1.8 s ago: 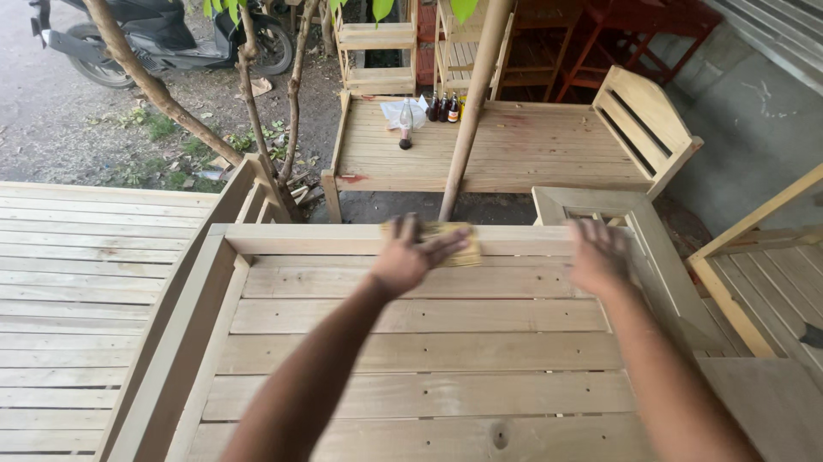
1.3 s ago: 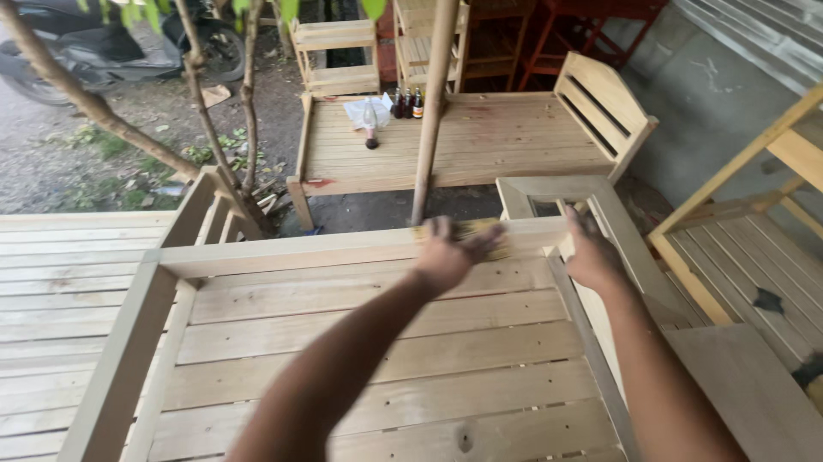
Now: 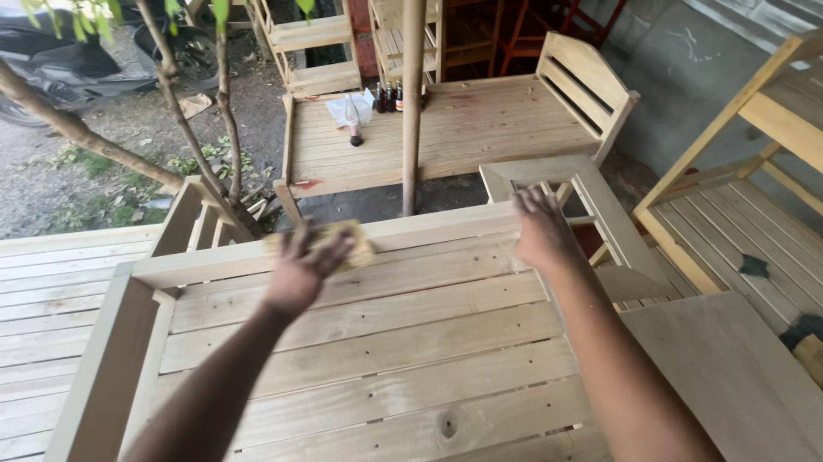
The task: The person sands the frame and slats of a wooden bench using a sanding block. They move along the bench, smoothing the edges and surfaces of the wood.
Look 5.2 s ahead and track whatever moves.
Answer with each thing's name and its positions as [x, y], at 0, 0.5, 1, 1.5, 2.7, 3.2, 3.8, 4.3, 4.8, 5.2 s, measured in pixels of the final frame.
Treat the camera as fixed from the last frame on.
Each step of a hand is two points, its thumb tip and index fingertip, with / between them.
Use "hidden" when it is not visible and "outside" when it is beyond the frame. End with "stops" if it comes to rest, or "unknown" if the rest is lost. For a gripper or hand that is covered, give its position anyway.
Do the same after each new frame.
sandpaper sheet with tan back and grey grit: [324, 248] [270, 260] [316, 256] [202, 265] [267, 263] [190, 276] [468, 212] [491, 254] [501, 278] [548, 307]
left hand: [320, 261]/[357, 239] [288, 289]/[312, 268] [327, 277]/[347, 252] [229, 257]/[195, 261] [300, 260]/[259, 255] [205, 259]/[171, 248] [524, 191]/[509, 176] [539, 249]/[538, 229] [533, 263]/[529, 242] [553, 330]/[548, 297]
right hand: [526, 231]/[513, 190] [482, 246]/[465, 206] [417, 257]/[385, 220] [403, 259]/[375, 216] [384, 268]/[350, 224] [450, 266]/[429, 211] [548, 302]/[555, 241] [556, 362]/[554, 285] [547, 361]/[550, 280] [551, 356]/[548, 289]

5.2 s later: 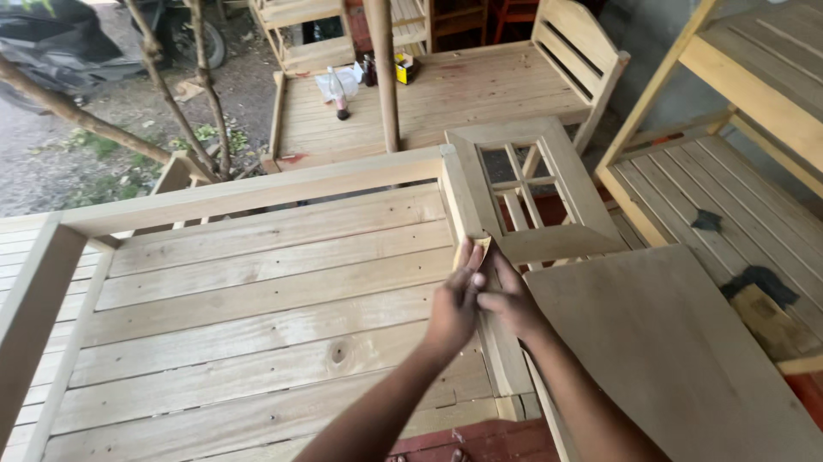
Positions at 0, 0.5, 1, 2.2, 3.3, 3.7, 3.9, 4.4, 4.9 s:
sandpaper sheet with tan back and grey grit: [476, 252] [486, 279] [478, 253] [467, 227] [554, 197] [496, 279] [499, 251] [528, 254] [514, 218]
left hand: [478, 271]/[478, 243] [476, 285]/[485, 267] [497, 261]/[498, 233] [512, 255]/[509, 264] [519, 179]/[505, 186] [458, 171]/[444, 146] [444, 202]/[436, 151] [461, 202]/[451, 165] [473, 201]/[458, 173]
right hand: [482, 298]/[486, 238] [523, 294]/[507, 276] [524, 283]/[510, 272] [602, 280]/[541, 260] [559, 211]/[553, 202] [507, 319]/[527, 264] [510, 288]/[532, 238] [538, 302]/[550, 253] [521, 261]/[537, 210]

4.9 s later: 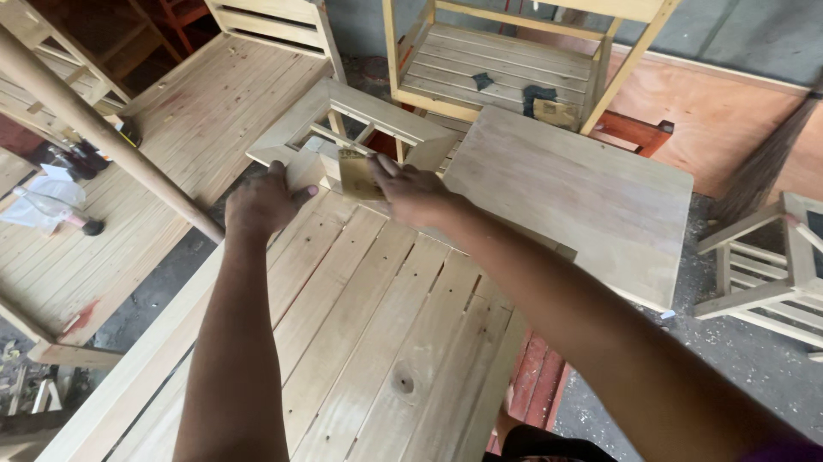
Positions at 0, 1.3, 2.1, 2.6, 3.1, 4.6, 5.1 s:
sandpaper sheet with tan back and grey grit: [364, 175] [354, 172] [323, 161] [344, 176] [347, 192] [459, 235] [355, 202]
left hand: [319, 188]/[280, 176] [321, 178]/[292, 181] [296, 173]/[289, 184] [289, 167]/[290, 181] [291, 173]/[286, 182] [278, 172]/[266, 185] [296, 215]/[244, 172]
right hand: [399, 201]/[375, 154] [373, 193]/[360, 157] [337, 180]/[334, 145] [366, 197]/[351, 154] [375, 210]/[349, 182] [488, 260]/[456, 215] [390, 220]/[357, 179]

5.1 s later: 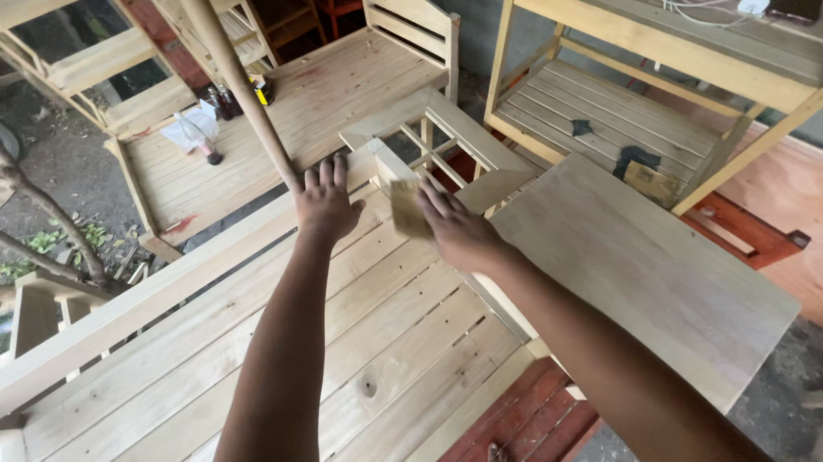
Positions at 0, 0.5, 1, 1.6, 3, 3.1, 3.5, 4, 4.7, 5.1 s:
sandpaper sheet with tan back and grey grit: [413, 208] [465, 264] [422, 226] [453, 236] [528, 303] [539, 322] [502, 267] [524, 256] [575, 321] [529, 276]
left hand: [363, 203]/[334, 154] [378, 230]/[351, 181] [384, 263]/[357, 234] [395, 265]/[360, 236] [427, 274]/[395, 243] [428, 273]/[396, 242] [430, 292]/[409, 257] [429, 312]/[413, 274] [421, 318]/[421, 290] [422, 319]/[419, 291]
right hand: [439, 235]/[422, 188] [490, 291]/[469, 239] [432, 249]/[422, 209] [460, 258]/[451, 229] [542, 333]/[525, 283] [562, 354]/[543, 302] [519, 290]/[509, 251] [515, 276]/[511, 232] [589, 338]/[598, 299] [543, 297]/[535, 252]

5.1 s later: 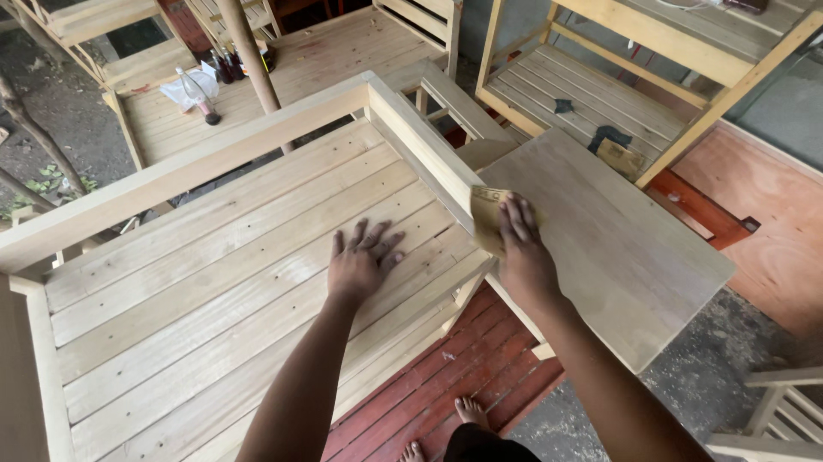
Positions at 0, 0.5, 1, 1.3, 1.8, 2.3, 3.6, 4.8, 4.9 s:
sandpaper sheet with tan back and grey grit: [499, 218] [496, 210] [489, 210] [498, 227] [477, 203] [453, 191] [384, 123] [385, 147] [371, 137]
left hand: [401, 254]/[401, 231] [400, 256]/[399, 234] [400, 257]/[400, 234] [401, 255]/[401, 233] [404, 258]/[404, 235] [402, 267]/[403, 242] [398, 271]/[396, 251] [386, 207]/[372, 190] [387, 208]/[374, 186]
right hand: [510, 238]/[505, 195] [499, 228]/[496, 192] [493, 231]/[488, 195] [500, 240]/[493, 205] [485, 214]/[476, 185] [462, 202]/[454, 174] [404, 136]/[404, 129] [389, 143]/[378, 158] [372, 133]/[366, 160]

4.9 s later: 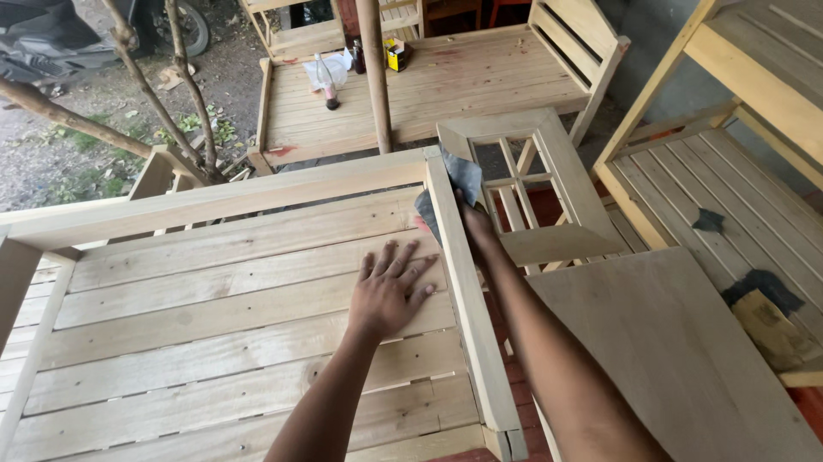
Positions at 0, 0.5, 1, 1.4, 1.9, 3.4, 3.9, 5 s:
sandpaper sheet with tan back and grey grit: [455, 190] [455, 187] [468, 199] [487, 266] [471, 224] [503, 319] [457, 185] [383, 246]
left hand: [433, 286]/[431, 253] [431, 287]/[429, 255] [432, 286]/[430, 253] [433, 288]/[431, 254] [433, 288]/[429, 256] [431, 284]/[429, 250] [428, 289]/[427, 254] [352, 240]/[360, 244]
right hand: [456, 188]/[443, 210] [456, 186]/[440, 205] [468, 205]/[457, 210] [501, 278]/[475, 280] [477, 224]/[456, 244] [514, 334]/[477, 331] [458, 184]/[435, 203] [432, 242]/[435, 222]

